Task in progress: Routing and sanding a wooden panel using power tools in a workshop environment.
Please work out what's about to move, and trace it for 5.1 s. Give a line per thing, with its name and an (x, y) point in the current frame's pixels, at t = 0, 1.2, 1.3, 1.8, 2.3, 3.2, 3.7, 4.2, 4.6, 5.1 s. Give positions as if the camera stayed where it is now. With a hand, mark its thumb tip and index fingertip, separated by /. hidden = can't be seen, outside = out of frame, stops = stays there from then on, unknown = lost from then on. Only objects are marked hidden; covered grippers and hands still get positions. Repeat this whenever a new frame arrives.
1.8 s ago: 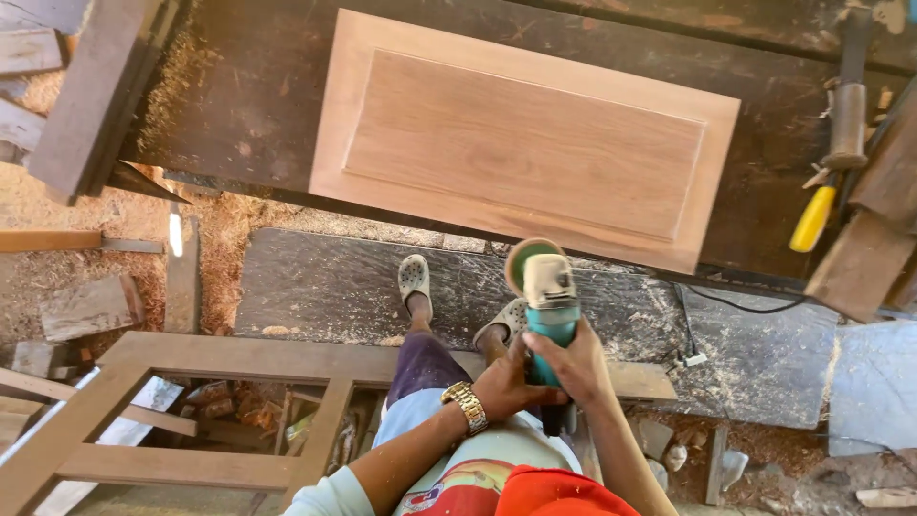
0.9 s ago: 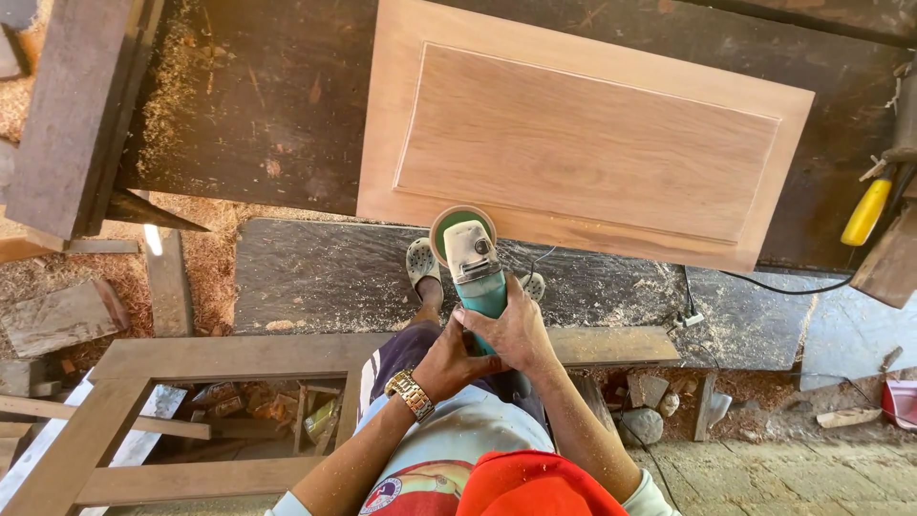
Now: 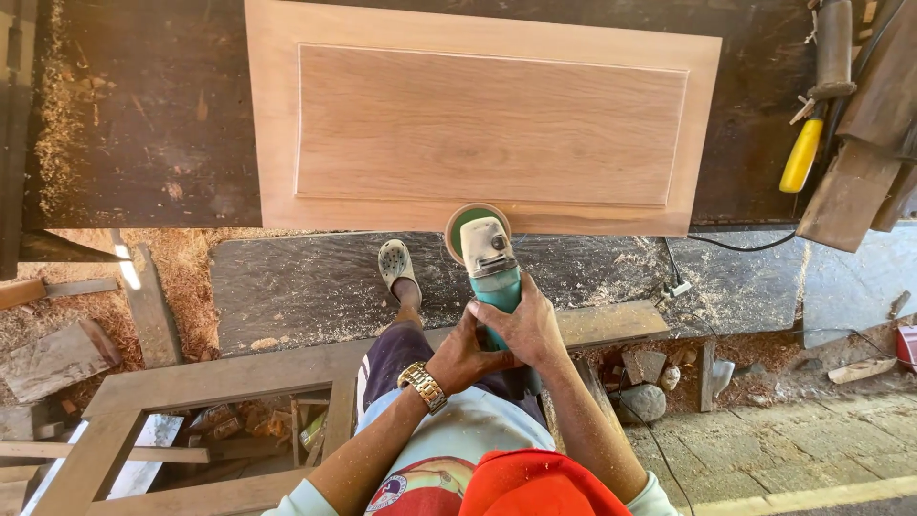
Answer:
teal angle grinder with sanding disc: (496, 285) (575, 287) (558, 288) (482, 299) (466, 306) (627, 309) (689, 315) (612, 305) (656, 305) (809, 353)
left hand: (518, 358)/(498, 300) (582, 366)/(557, 307) (569, 367)/(543, 308) (504, 374)/(491, 327) (487, 378)/(472, 332) (627, 376)/(607, 327) (677, 385)/(649, 328) (620, 373)/(598, 325) (651, 371)/(622, 316) (705, 450)/(731, 351)
right hand: (474, 306)/(505, 281) (551, 301)/(571, 286) (535, 305)/(559, 288) (461, 323)/(492, 296) (446, 331)/(477, 297) (599, 325)/(617, 307) (658, 327)/(670, 316) (585, 324)/(604, 303) (624, 317)/(637, 303) (752, 332)/(745, 322)

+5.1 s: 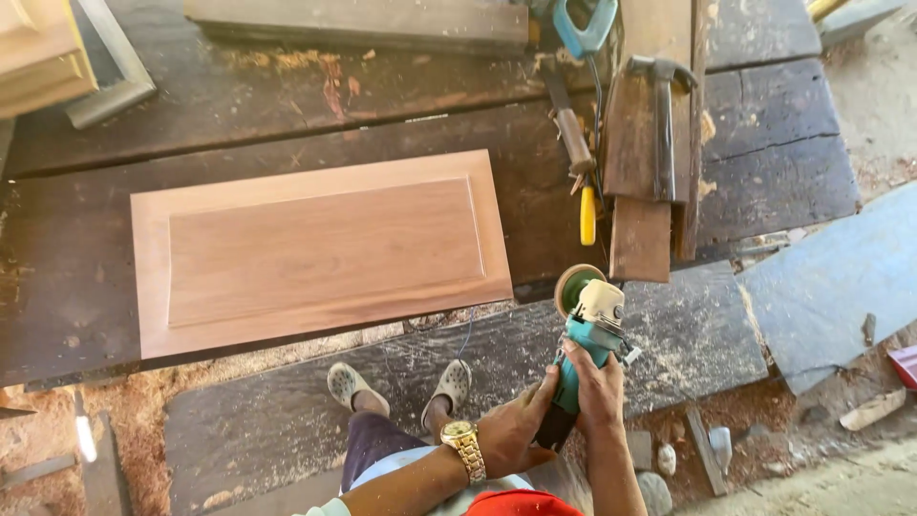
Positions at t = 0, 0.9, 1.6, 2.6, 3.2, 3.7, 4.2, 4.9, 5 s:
teal angle grinder with sanding disc: (587, 348) (675, 343) outside (789, 190) (762, 175) (683, 138) stops
light raised wooden panel: (324, 251) (324, 251) (397, 316) (346, 279) (343, 279) (328, 232) (256, 139) (387, 129) (383, 128)
left hand: (551, 460)/(546, 362) (626, 447)/(619, 353) (552, 342)/(548, 336) (445, 341)/(424, 348) (412, 322)/(405, 327) (399, 256)/(411, 265) (303, 154)/(312, 135) (379, 240)/(403, 239) (376, 221)/(399, 224)
right hand: (570, 346)/(570, 340) (659, 350)/(636, 341) outside (734, 226)/(784, 219) (742, 198)/(774, 197) (654, 208)/(673, 160) (485, 37)/(487, 26) (562, 72)/(572, 82) (558, 74)/(562, 81)

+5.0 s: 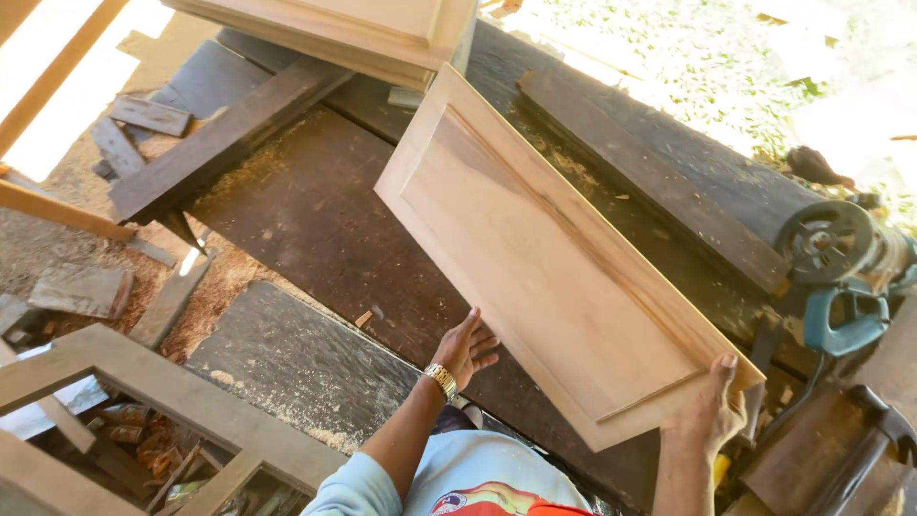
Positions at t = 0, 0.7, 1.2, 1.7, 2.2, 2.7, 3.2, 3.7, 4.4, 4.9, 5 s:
light raised wooden panel: (552, 265) (471, 280) (359, 252) (302, 260) (300, 257) (340, 256) (373, 250) (453, 260) stops
long dark grooved wooden rail: (652, 178) (652, 178) (652, 178) (652, 178) (652, 178) (652, 178) (636, 193) (594, 291) (487, 413) (454, 381) (452, 384)
left hand: (474, 310)/(486, 322) (431, 315)/(432, 320) (316, 308)/(300, 305) (283, 346)/(296, 359) (309, 353)/(318, 346) (362, 352)/(365, 342) (418, 334)/(423, 339) (439, 351)/(433, 317) (400, 407)/(431, 355) (428, 400)/(453, 362) (425, 397)/(453, 368)
right hand: (731, 357)/(727, 359) (640, 316)/(630, 326) (497, 315)/(506, 330) (476, 334)/(493, 321) (492, 348)/(487, 357) (620, 317)/(674, 295) (598, 270)/(649, 220) (575, 366)/(614, 323) (570, 488)/(591, 469) outside outside

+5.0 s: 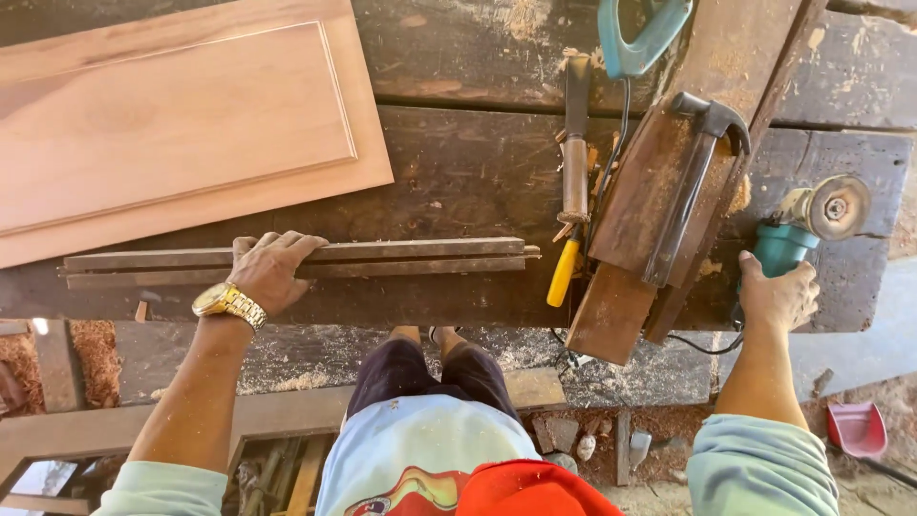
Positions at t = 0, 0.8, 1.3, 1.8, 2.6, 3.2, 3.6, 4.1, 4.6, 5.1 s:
teal angle grinder with sanding disc: (787, 247) (634, 454) (242, 474) outside outside outside outside outside (42, 345) outside
left hand: (306, 287)/(321, 242) (539, 514)/(575, 407) (371, 514)/(413, 492) (271, 476)/(273, 385) (240, 371)/(240, 310) (238, 375)/(240, 311) (253, 382)/(258, 313) (274, 395)/(278, 326) (304, 408)/(318, 328) (229, 385)/(232, 319)
right hand: (742, 259)/(804, 265) (687, 447)/(632, 391) (447, 387)/(452, 368) (298, 347)/(330, 327) (198, 311)/(261, 285) (200, 315)/(257, 288) (221, 320)/(278, 293) (252, 329)/(305, 305) (296, 335)/(340, 319) (190, 327)/(253, 297)

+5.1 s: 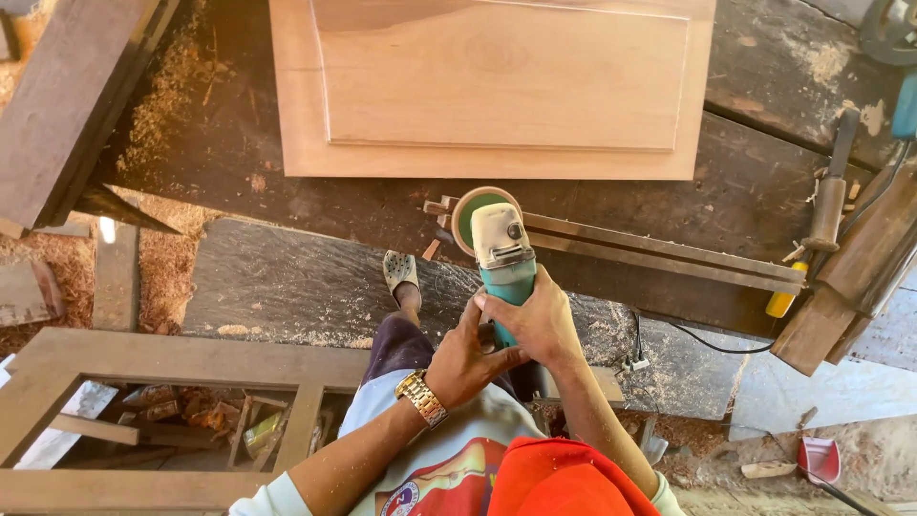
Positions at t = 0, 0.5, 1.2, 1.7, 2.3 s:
teal angle grinder with sanding disc: (506, 277) (500, 275) (537, 289) (574, 302) (585, 312)
left hand: (526, 356)/(492, 296) (519, 351)/(483, 289) (549, 364)/(514, 304) (584, 377)/(551, 309) (590, 384)/(559, 318)
right hand: (482, 301)/(514, 277) (474, 298)/(505, 273) (510, 306)/(536, 282) (548, 316)/(569, 298) (560, 322)/(581, 308)

